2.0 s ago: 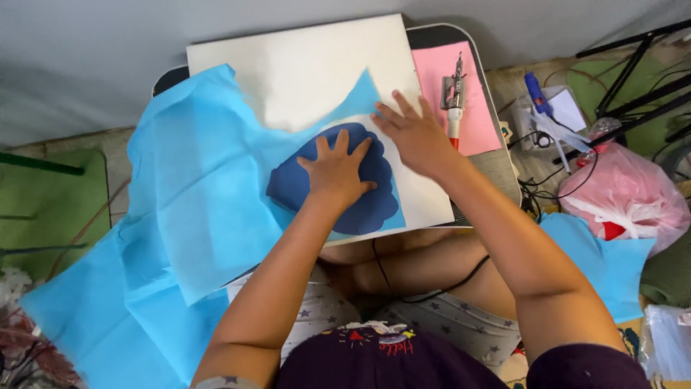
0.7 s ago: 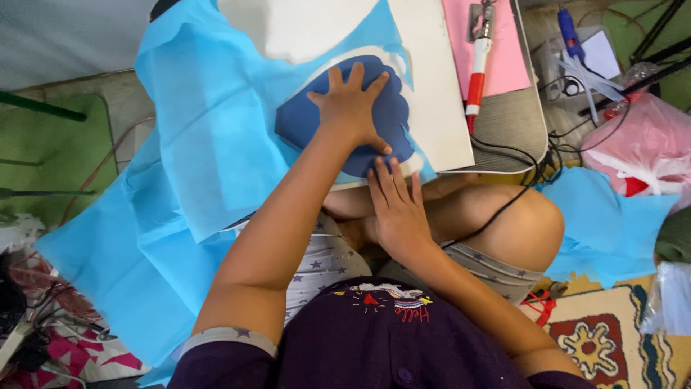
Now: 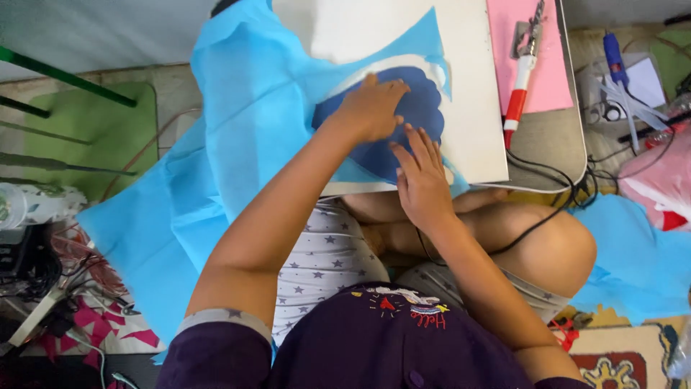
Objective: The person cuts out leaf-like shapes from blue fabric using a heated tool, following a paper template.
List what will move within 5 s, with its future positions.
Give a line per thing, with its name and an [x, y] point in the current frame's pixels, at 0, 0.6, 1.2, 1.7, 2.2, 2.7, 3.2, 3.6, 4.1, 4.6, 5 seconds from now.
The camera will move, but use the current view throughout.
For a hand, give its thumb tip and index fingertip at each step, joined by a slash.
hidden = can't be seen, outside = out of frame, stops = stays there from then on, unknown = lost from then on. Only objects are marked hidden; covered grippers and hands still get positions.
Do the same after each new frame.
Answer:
dark blue scalloped paper template: [383, 124] [384, 126] [394, 135] [402, 179] hidden hidden hidden hidden [333, 129] [350, 142] [341, 138]
large light blue fabric sheet: [238, 146] [236, 157] [238, 168] [232, 156] [210, 156] [208, 134] stops
single light blue fabric petal: hidden hidden hidden hidden [373, 146] [348, 139] [350, 155] [336, 169] [341, 153] [423, 205] [611, 315]
left hand: [403, 123]/[404, 87] [327, 161]/[308, 117] [318, 161]/[304, 117] [321, 150]/[331, 112] [286, 133]/[319, 109] [313, 141]/[308, 107] [285, 123]/[310, 105] [251, 100]/[289, 100] [293, 94]/[310, 96] [284, 94]/[302, 100] [283, 89]/[302, 92]
right hand: [403, 167]/[394, 148] [399, 171]/[394, 152] [351, 145]/[343, 117] [405, 238]/[402, 205] [422, 159]/[449, 143] [323, 71]/[310, 58] [313, 94]/[303, 74] [290, 94]/[304, 108] [300, 125]/[290, 117] [515, 287]/[492, 285] outside

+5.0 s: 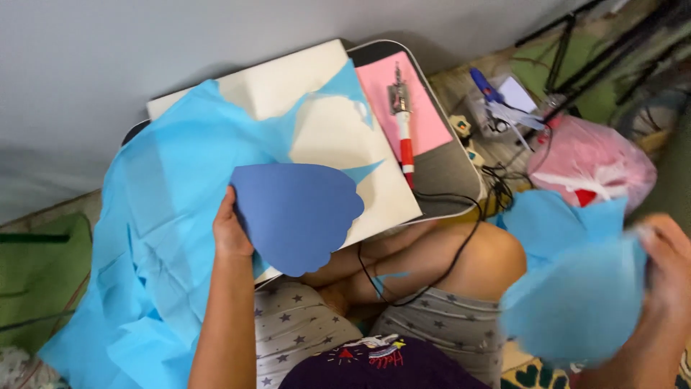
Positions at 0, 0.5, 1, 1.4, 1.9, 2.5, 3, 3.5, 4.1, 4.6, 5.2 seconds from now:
dark blue scalloped paper template: [296, 213] [288, 201] [290, 194] [269, 197] [266, 195] [261, 190] [270, 175] stops
single light blue fabric petal: [578, 303] outside hidden hidden hidden hidden hidden hidden hidden hidden hidden
stack of light blue fabric petals: [545, 221] [545, 221] [545, 221] [545, 221] [549, 231] [542, 223] [546, 220] [546, 215] [551, 231] [467, 219] [278, 192]
left hand: [230, 188]/[249, 183] [227, 183]/[244, 172] [220, 173]/[220, 153] [214, 181]/[166, 151] [279, 237]/[257, 208] [278, 231]/[256, 206] [286, 222]/[261, 196] [287, 225]/[258, 197] [289, 223]/[263, 196] [291, 223]/[262, 195] [211, 265]/[240, 222]
right hand: [640, 239]/[641, 235] outside [534, 242]/[544, 232] [595, 258]/[596, 267] [557, 241]/[602, 253] [541, 243]/[592, 213] [576, 219]/[587, 230] [555, 223]/[562, 211] [565, 240]/[590, 248] unknown

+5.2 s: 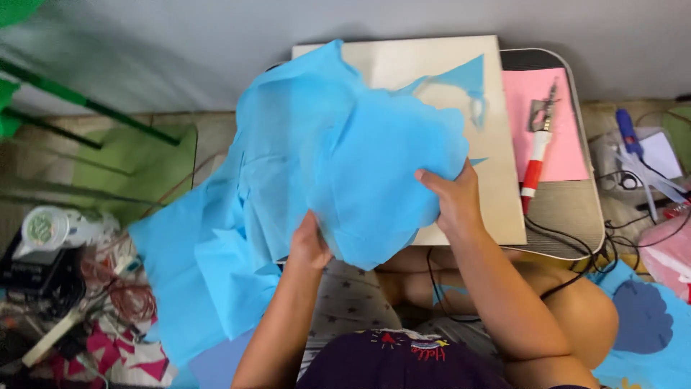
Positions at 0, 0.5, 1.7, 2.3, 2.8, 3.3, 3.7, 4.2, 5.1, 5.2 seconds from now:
stack of light blue fabric petals: [383, 173] [376, 163] [356, 177] [357, 175] [354, 177] [358, 186] [360, 186] [357, 190] [359, 182] [363, 182]
left hand: [292, 214]/[328, 185] [332, 187]/[328, 179] [309, 176]/[308, 134] [312, 176]/[311, 137] [302, 189]/[294, 174] [328, 230]/[325, 211] [337, 233]/[338, 215] [328, 225]/[329, 213] [324, 229]/[311, 196] [325, 226]/[311, 193]
right hand: [412, 174]/[443, 141] [352, 223]/[355, 200] [371, 223]/[375, 223] [402, 221]/[401, 209] [416, 177]/[432, 173] [369, 209]/[374, 213] [344, 268]/[361, 251] [343, 265]/[344, 249] [369, 222]/[354, 199] [344, 239]/[335, 222]

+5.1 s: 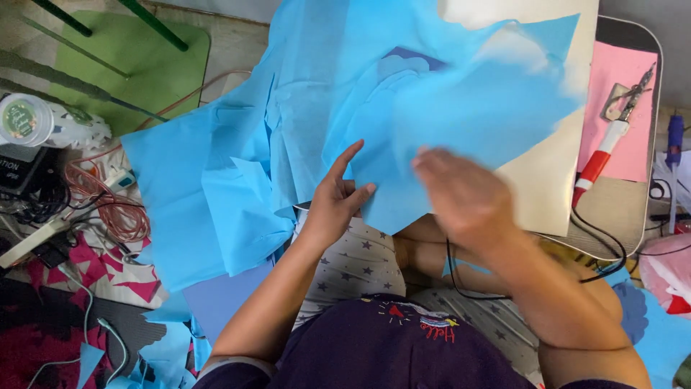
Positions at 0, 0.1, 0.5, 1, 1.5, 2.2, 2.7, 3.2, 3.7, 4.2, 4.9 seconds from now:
left hand: [369, 187]/[358, 147] [370, 184]/[359, 143] [356, 180]/[351, 140] [349, 209]/[345, 180] [353, 186]/[359, 183] [346, 181]/[354, 173] [351, 181]/[351, 157] [356, 184]/[343, 169] [359, 172]/[352, 171] [342, 179]/[342, 153] [345, 178]/[345, 169]
right hand: [435, 189]/[422, 159] [398, 203]/[391, 182] [374, 219]/[377, 188] unknown

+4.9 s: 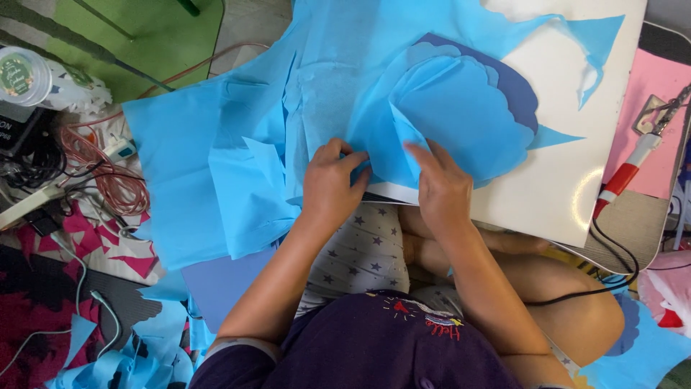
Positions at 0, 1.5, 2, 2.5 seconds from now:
stack of light blue fabric petals: [451, 119] [431, 108] hidden hidden
left hand: [365, 166]/[366, 156] [387, 142]/[389, 159] [381, 155]/[388, 139] [405, 130]/[416, 117]
right hand: [424, 160]/[409, 150] [383, 171]/[397, 137] unknown

